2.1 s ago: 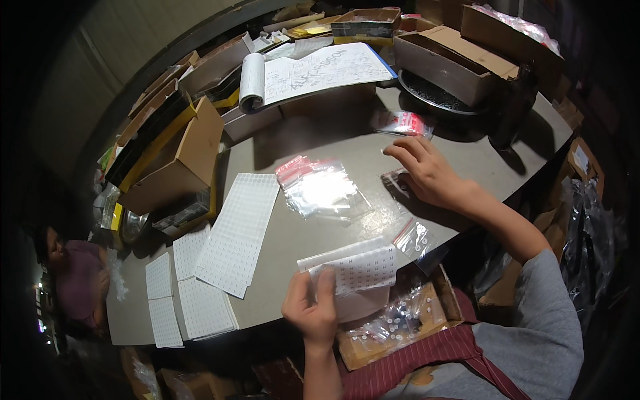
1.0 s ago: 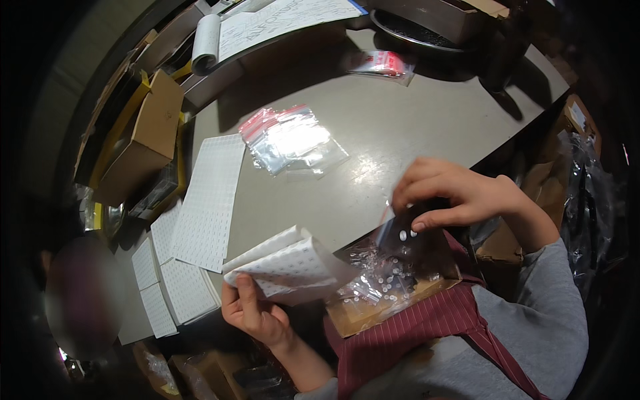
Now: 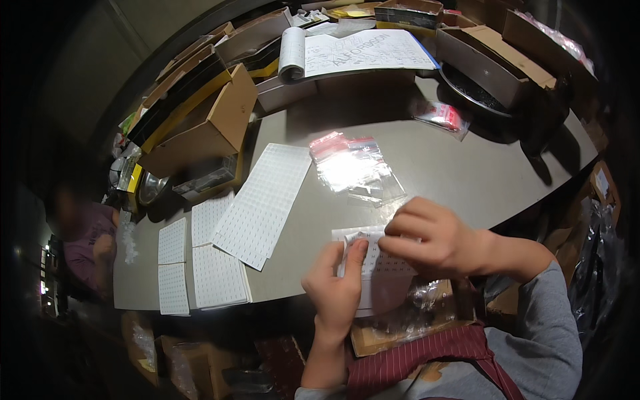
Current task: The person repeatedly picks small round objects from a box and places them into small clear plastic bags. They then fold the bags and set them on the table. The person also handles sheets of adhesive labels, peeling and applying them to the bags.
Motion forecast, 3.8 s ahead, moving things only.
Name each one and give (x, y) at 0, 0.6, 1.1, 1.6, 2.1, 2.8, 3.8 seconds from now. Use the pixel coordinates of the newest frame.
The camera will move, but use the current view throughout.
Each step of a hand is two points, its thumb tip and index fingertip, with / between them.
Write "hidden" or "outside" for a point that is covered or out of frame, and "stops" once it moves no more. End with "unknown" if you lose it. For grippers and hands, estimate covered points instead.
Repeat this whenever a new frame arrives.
folded white label sheets: (378, 268) (381, 255) (379, 254) (378, 254) (378, 253) (454, 277) (460, 241)
small clear zip bag: hidden (408, 162) (409, 162) (417, 168) (424, 175) (435, 184) (430, 180)
small clear zip bag: hidden (383, 165) (383, 165) (374, 166) (387, 182) stops
left hand: (360, 244)/(353, 252) (358, 241)/(347, 255) (353, 246)/(342, 258) (353, 246)/(343, 259) (354, 246)/(346, 249) (462, 250)/(448, 251) (441, 231)/(433, 229)
right hand: (407, 245)/(402, 238) (427, 170)/(428, 162) (426, 174)/(425, 169) (385, 181)/(391, 172) (419, 163)/(429, 151) (430, 167)/(435, 159) (428, 142)/(436, 131)

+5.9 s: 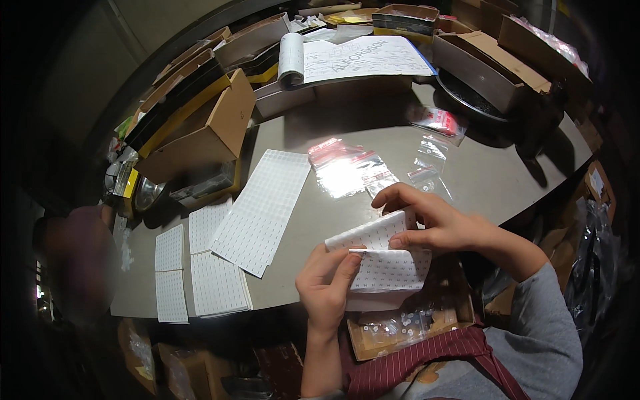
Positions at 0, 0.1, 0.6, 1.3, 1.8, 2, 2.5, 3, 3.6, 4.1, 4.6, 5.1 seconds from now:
folded white label sheets: (382, 262) (386, 262) (390, 266) (391, 269) (388, 266) (388, 269) (386, 270) (385, 271) (377, 292) (368, 305) (378, 282) (387, 283)
small clear zip bag: (428, 186) (428, 186) (428, 186) (428, 186) (425, 186) (423, 186) (421, 186) (437, 207) (430, 212) (416, 283) hidden hidden
small clear zip bag: (432, 153) (432, 153) (432, 153) (432, 153) (432, 153) (432, 153) (432, 153) (428, 153) (427, 178) (434, 211) hidden hidden
small clear zip bag: (380, 183) (380, 183) (380, 183) (380, 183) (381, 187) (391, 203) (400, 207) (400, 207) (400, 207) (412, 253) (426, 247) (426, 247)
left hand: (355, 257)/(355, 250) (357, 257)/(357, 248) (359, 257)/(360, 248) (362, 257)/(359, 247) (358, 254)/(355, 246) (359, 258)/(356, 248) (358, 262)/(355, 253) (356, 263)/(353, 257) (332, 282)/(335, 276) (320, 292)/(330, 286) (339, 269)/(341, 265) (352, 271)/(354, 265)
right hand: (393, 247)/(379, 207) (398, 240)/(385, 202) (404, 233)/(396, 222) (413, 240)/(399, 226) (396, 191)/(398, 181) (401, 202)/(407, 188) (437, 190)/(438, 182) (436, 151)/(429, 140) (433, 200)/(425, 172) (449, 289)/(429, 272) (367, 163)/(368, 151) (374, 139)/(381, 141)

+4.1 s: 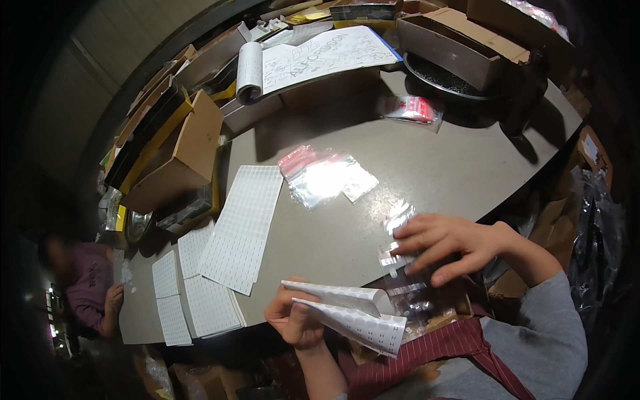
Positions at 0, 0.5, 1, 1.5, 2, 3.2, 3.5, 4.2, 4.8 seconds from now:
folded white label sheets: (352, 314) (361, 289) (371, 289) (371, 280) (368, 279) (378, 271) (389, 268) (387, 260) (384, 257)
small clear zip bag: hidden hidden (354, 154) (367, 162) (364, 133) (389, 158) (389, 158) (383, 161) (396, 155)
small clear zip bag: hidden hidden (341, 141) (357, 145) (348, 125) (361, 135) (361, 135) (361, 135) (351, 135)
left hand: (302, 306)/(312, 298) (319, 281)/(321, 276) (333, 281)/(335, 274) (334, 274)/(336, 269) (334, 270)/(333, 265) (344, 262)/(345, 258) (358, 255)/(354, 254) (355, 246)/(353, 245) (357, 249)/(355, 250)
right hand: (436, 289)/(414, 272) (339, 165)/(341, 151) (342, 140)/(351, 141) (363, 157)/(359, 141) (349, 116)/(360, 127) (404, 189)/(383, 181) (394, 236)/(383, 223) (390, 159)/(390, 154) (358, 128)/(355, 120)

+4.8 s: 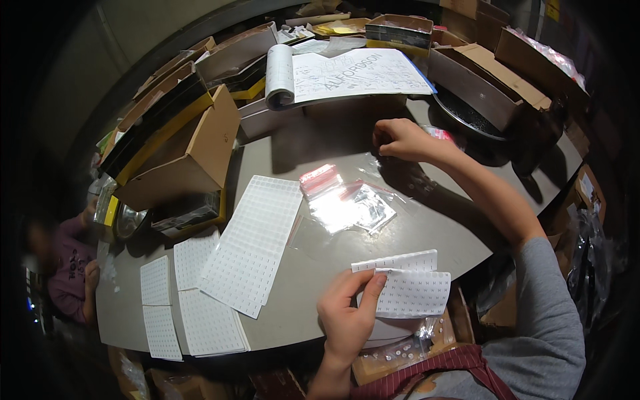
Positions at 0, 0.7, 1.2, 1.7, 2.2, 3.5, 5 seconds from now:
small clear zip bag: (415, 185) (415, 185) (415, 185) (415, 185) (420, 191) (431, 193) (419, 244)
small clear zip bag: (376, 160) (384, 159) (401, 177) (411, 165) stops
left hand: (380, 278)/(376, 278) (380, 279)/(375, 276) (376, 276)/(374, 276) (374, 278)/(371, 276) (377, 275)/(371, 274) (372, 274)/(369, 274) (365, 280)/(365, 281)
right hand: (382, 153)/(379, 144) (386, 152)/(383, 142) (409, 174)/(417, 153) (406, 266)/(386, 250) (422, 187)/(419, 175) (401, 270)/(387, 252) (441, 250)/(449, 226)

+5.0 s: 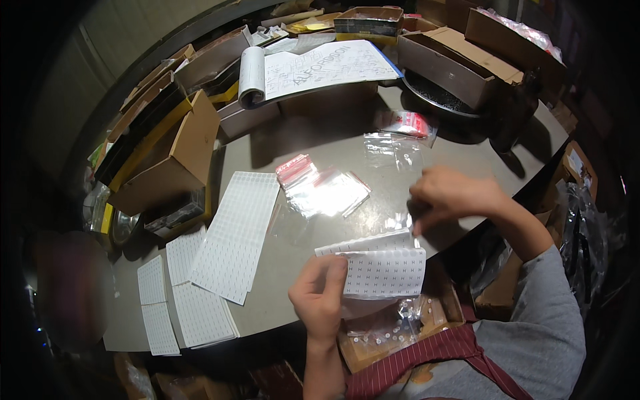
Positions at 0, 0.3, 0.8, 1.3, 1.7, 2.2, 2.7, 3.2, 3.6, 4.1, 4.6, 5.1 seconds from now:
folded white label sheets: (378, 270) (379, 271) (386, 283) (386, 273) (383, 275) (384, 272) (350, 299) (396, 296) (391, 292) (384, 265) stops
small clear zip bag: (410, 154) (410, 154) (410, 154) (410, 154) (410, 154) (407, 152) (408, 259) hidden hidden hidden hidden hidden
left hand: (341, 259)/(342, 262) (346, 264)/(346, 263) (352, 263)/(349, 264) (355, 263)/(355, 259) (351, 264)/(351, 258) (349, 265)/(351, 260) (303, 301)/(306, 292) (369, 289)/(364, 281) (369, 276)/(366, 267) (351, 261)/(350, 257) stops
right hand: (421, 229)/(427, 205) (422, 237)/(419, 224) (375, 259)/(372, 247) (403, 172)/(406, 167) (390, 195)/(392, 189) (416, 156)/(420, 151) (433, 263)/(424, 250) (396, 274)/(388, 260) (396, 262)/(386, 249) (387, 138)/(388, 136) (385, 155)/(382, 150) (349, 189)/(343, 181)

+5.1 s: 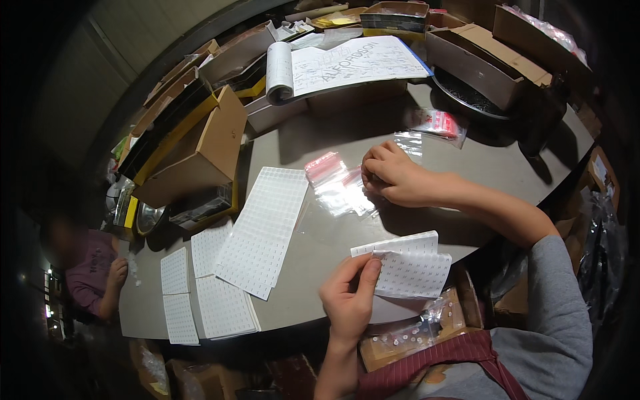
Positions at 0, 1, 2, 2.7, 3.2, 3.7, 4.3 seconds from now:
folded white label sheets: (406, 270) (408, 276) (403, 270) (393, 264) (394, 261) (396, 261) (392, 275)
stack of red-striped zip bags: (361, 192) (406, 203) (411, 187) stops
left hand: (376, 264)/(375, 259) (376, 267)/(376, 261) (370, 266)/(372, 260) (359, 259)/(361, 261) (356, 260)/(358, 257) (360, 260)/(362, 260) (369, 267)/(368, 260)
right hand: (376, 189)/(370, 181) (440, 190)/(434, 181) (424, 183)/(430, 170) (441, 251)/(445, 237) (444, 194)/(442, 182) (421, 168)/(418, 145) (415, 264)/(401, 248)

